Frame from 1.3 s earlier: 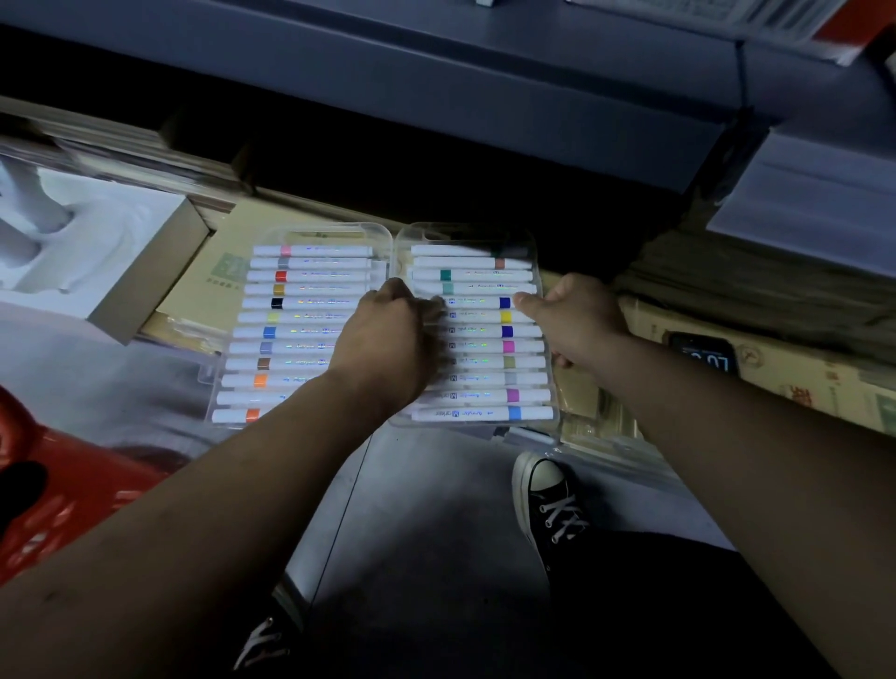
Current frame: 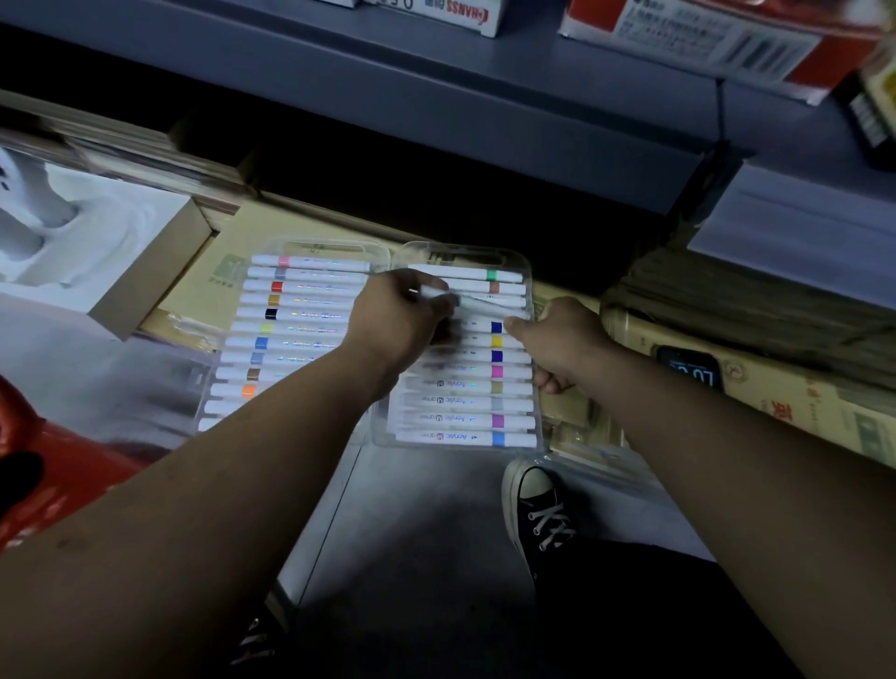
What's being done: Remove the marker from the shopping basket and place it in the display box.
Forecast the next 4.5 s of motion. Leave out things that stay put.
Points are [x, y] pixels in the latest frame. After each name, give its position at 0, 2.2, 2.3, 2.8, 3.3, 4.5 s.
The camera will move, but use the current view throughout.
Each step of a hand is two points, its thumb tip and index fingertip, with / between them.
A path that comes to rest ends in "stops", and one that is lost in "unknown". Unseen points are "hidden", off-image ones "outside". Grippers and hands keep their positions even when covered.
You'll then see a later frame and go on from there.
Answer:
white marker with dark green band: [471, 292] [471, 292] [471, 292] [471, 292] [475, 297] [503, 278]
left hand: [449, 304]/[446, 303] [416, 323]/[415, 306] [417, 306]/[416, 283] [426, 299]/[413, 274] [422, 299]/[426, 284] [455, 317]/[454, 294]
right hand: [507, 317]/[534, 340] [514, 306]/[532, 310] [525, 308]/[530, 311] [534, 320]/[533, 312] [536, 318]/[535, 314] [454, 294]/[456, 300]

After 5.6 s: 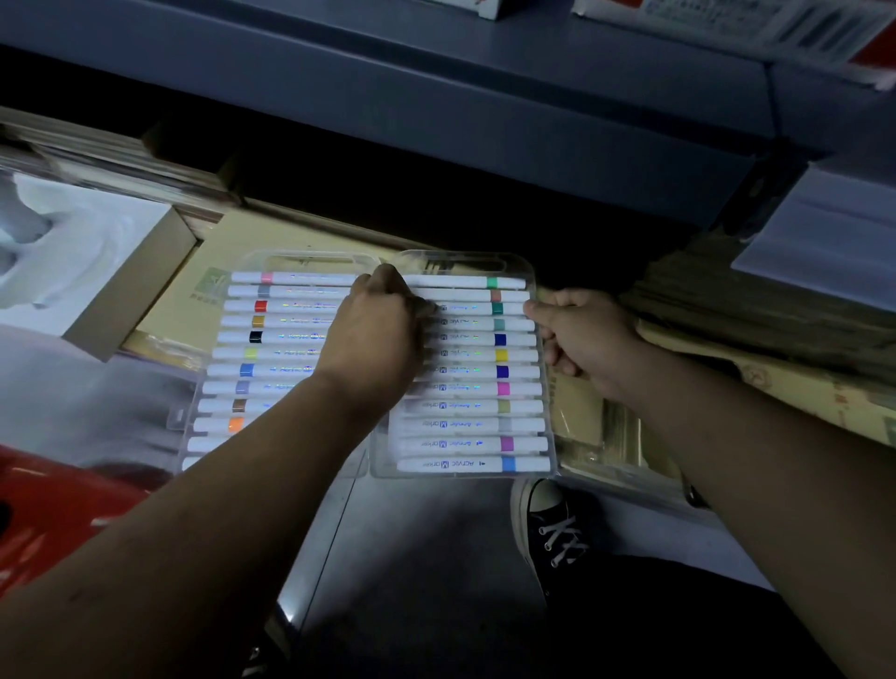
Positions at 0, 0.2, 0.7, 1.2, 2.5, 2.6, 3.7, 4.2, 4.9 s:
left hand: [407, 325]/[421, 324] [422, 317]/[430, 320] [386, 318]/[419, 311] [413, 306]/[417, 280] [433, 292]/[428, 293] [440, 293]/[435, 290] [420, 287]/[416, 280] [416, 291]/[430, 281] [414, 300]/[420, 278]
right hand: [526, 304]/[533, 311] [526, 305]/[532, 314] [534, 300]/[537, 321] [539, 305]/[543, 321] [535, 303]/[541, 323] [534, 304]/[540, 323] [524, 281]/[519, 293] [519, 283]/[522, 303] [518, 290]/[524, 303]

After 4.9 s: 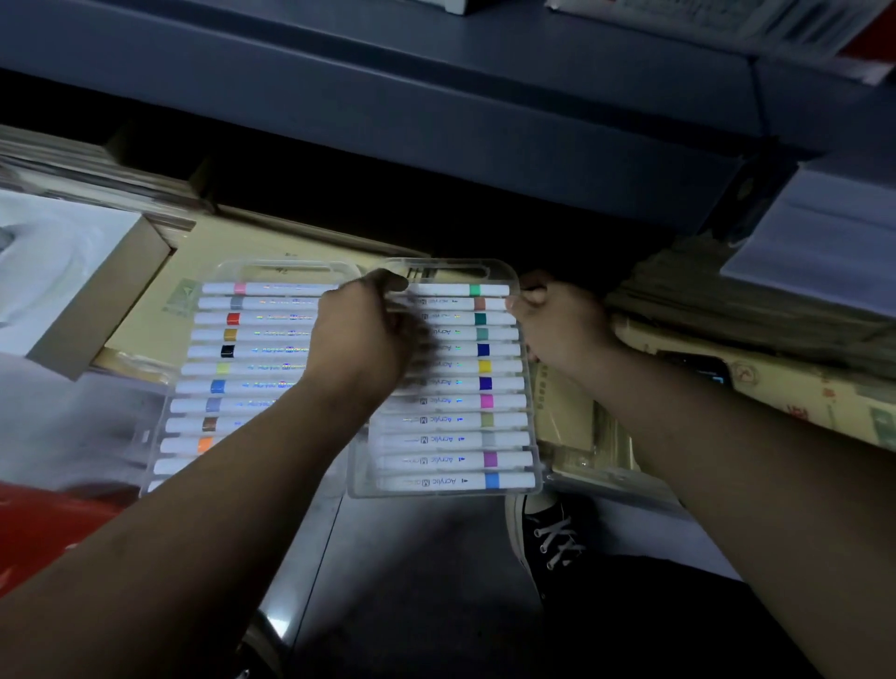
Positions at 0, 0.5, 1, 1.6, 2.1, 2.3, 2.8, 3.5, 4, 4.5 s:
left hand: [396, 308]/[403, 284] [432, 319]/[421, 289] [420, 300]/[423, 300] [393, 263]/[392, 300] [398, 274]/[406, 284] [402, 271]/[408, 279] [423, 315]/[411, 306] [406, 309]/[398, 286] [405, 332]/[389, 284] [398, 332]/[391, 287]
right hand: [504, 293]/[511, 305] [504, 295]/[508, 303] [510, 292]/[513, 295] [486, 273]/[495, 299] [495, 275]/[501, 308] [513, 278]/[523, 298] [489, 308]/[498, 275] [491, 322]/[502, 273] [516, 351]/[512, 316] [502, 319]/[508, 292]

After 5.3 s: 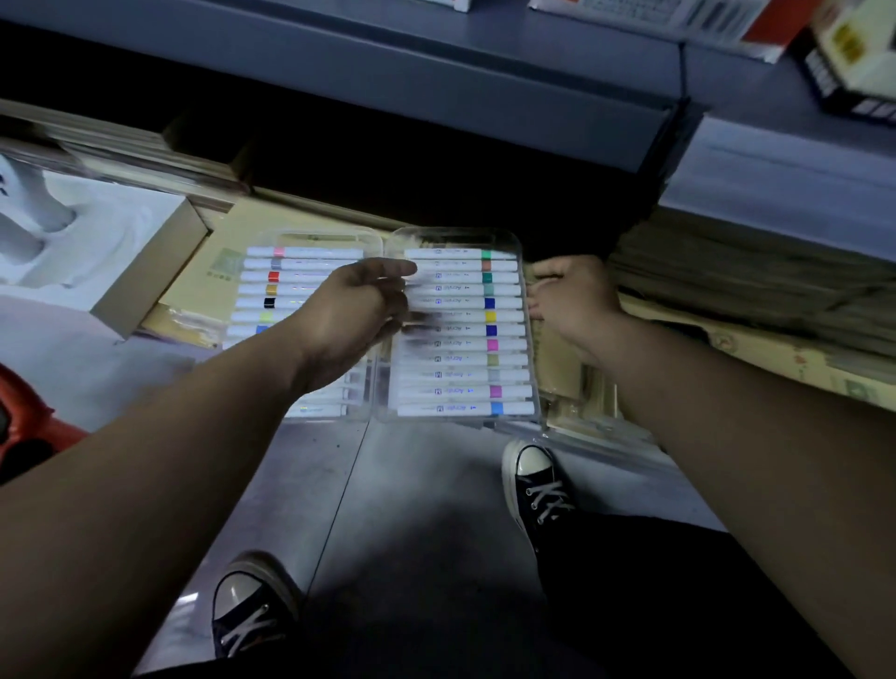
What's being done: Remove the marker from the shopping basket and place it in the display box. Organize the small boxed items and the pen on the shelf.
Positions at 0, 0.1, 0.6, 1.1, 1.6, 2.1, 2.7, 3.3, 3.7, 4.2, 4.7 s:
clear plastic marker case: [378, 325] [378, 324] [395, 319] [391, 317] [374, 331] [411, 321] [413, 322] [398, 326] [272, 338] outside outside
left hand: [395, 315]/[415, 279] [374, 309]/[397, 290] [398, 383]/[429, 341] [292, 358]/[261, 367] [257, 385]/[252, 382] [294, 411]/[297, 367] [292, 413]/[302, 374] [288, 362]/[287, 366] [117, 341]/[125, 339] outside outside
right hand: [530, 290]/[523, 277] [534, 292]/[527, 291] [535, 319]/[536, 322] [477, 317]/[539, 311] [484, 319]/[519, 304] [404, 314]/[389, 282] [396, 332]/[390, 303] [497, 338]/[542, 310] [370, 327]/[373, 312] outside/[54, 359] outside

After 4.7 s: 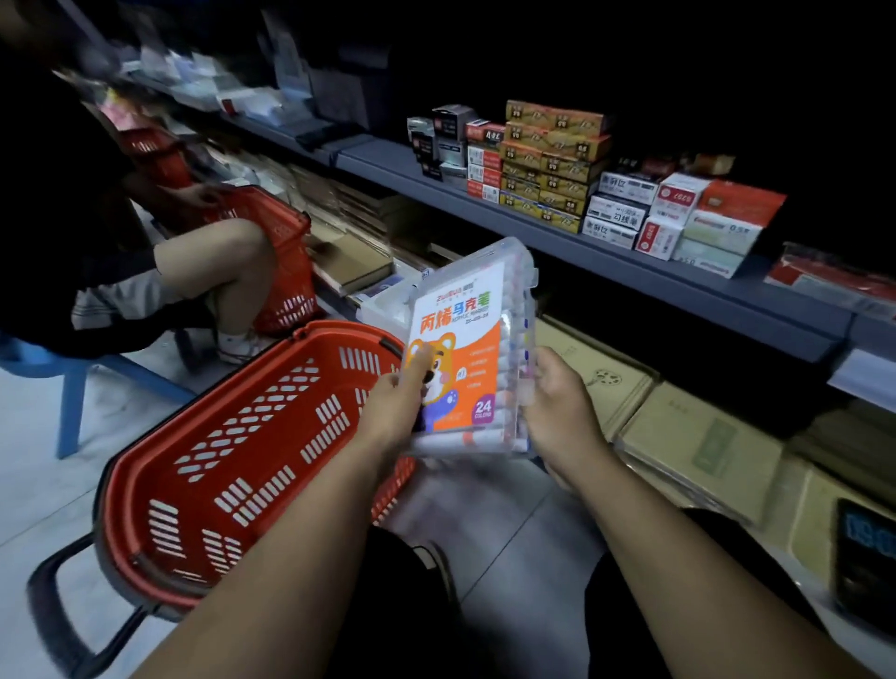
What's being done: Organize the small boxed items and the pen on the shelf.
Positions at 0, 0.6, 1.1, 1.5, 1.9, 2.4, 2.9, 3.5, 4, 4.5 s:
clear plastic marker case: [469, 350] [473, 346] [487, 370] [485, 374] [496, 380] [581, 391] [699, 399] [719, 408] [728, 413] [728, 413]
left hand: [432, 348]/[446, 385] [436, 341]/[453, 383] [446, 343]/[456, 395] [445, 341]/[454, 394] [454, 348]/[463, 400] [544, 389]/[543, 406] [665, 395]/[646, 403] [674, 412]/[668, 397] [740, 402]/[721, 356] [876, 310]/[845, 240]
right hand: [503, 378]/[497, 367] [525, 348]/[489, 366] [548, 303]/[515, 324] [559, 306]/[517, 331] [574, 316]/[528, 342] [619, 409]/[618, 402] [738, 417]/[731, 417] [749, 410]/[751, 427] [753, 428]/[763, 387] [874, 341]/outside

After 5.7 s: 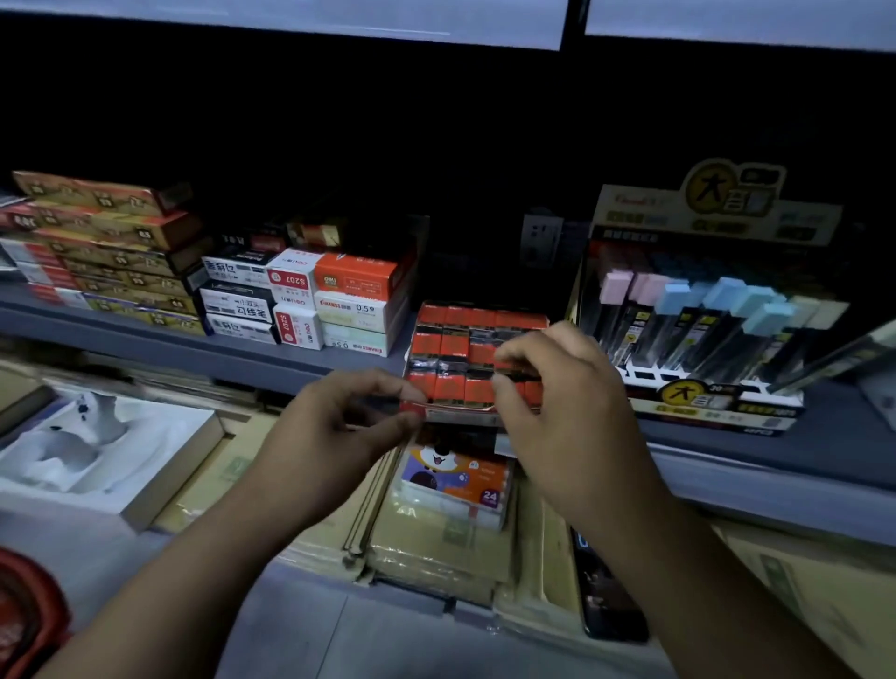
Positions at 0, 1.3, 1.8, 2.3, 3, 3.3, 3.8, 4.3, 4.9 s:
red tray box of erasers: [476, 364] [477, 363] [477, 365] [494, 364] [495, 362] [492, 358] stops
pencil lead display box: [700, 308] [700, 308] [708, 306] [744, 294] [766, 291] stops
left hand: [423, 413]/[425, 409] [434, 396]/[427, 385] [443, 384]/[423, 369] [462, 377]/[439, 361] [462, 379]/[452, 359] [460, 379]/[450, 359] [461, 381]/[444, 363] [460, 382]/[439, 360] [460, 383]/[436, 359]
right hand: [497, 373]/[495, 365] [565, 361]/[556, 380] [560, 356]/[564, 323] [582, 349]/[613, 322] [585, 351]/[604, 324] [516, 336]/[521, 318] [461, 368]/[460, 329] [481, 349]/[477, 350] [480, 352]/[467, 332]

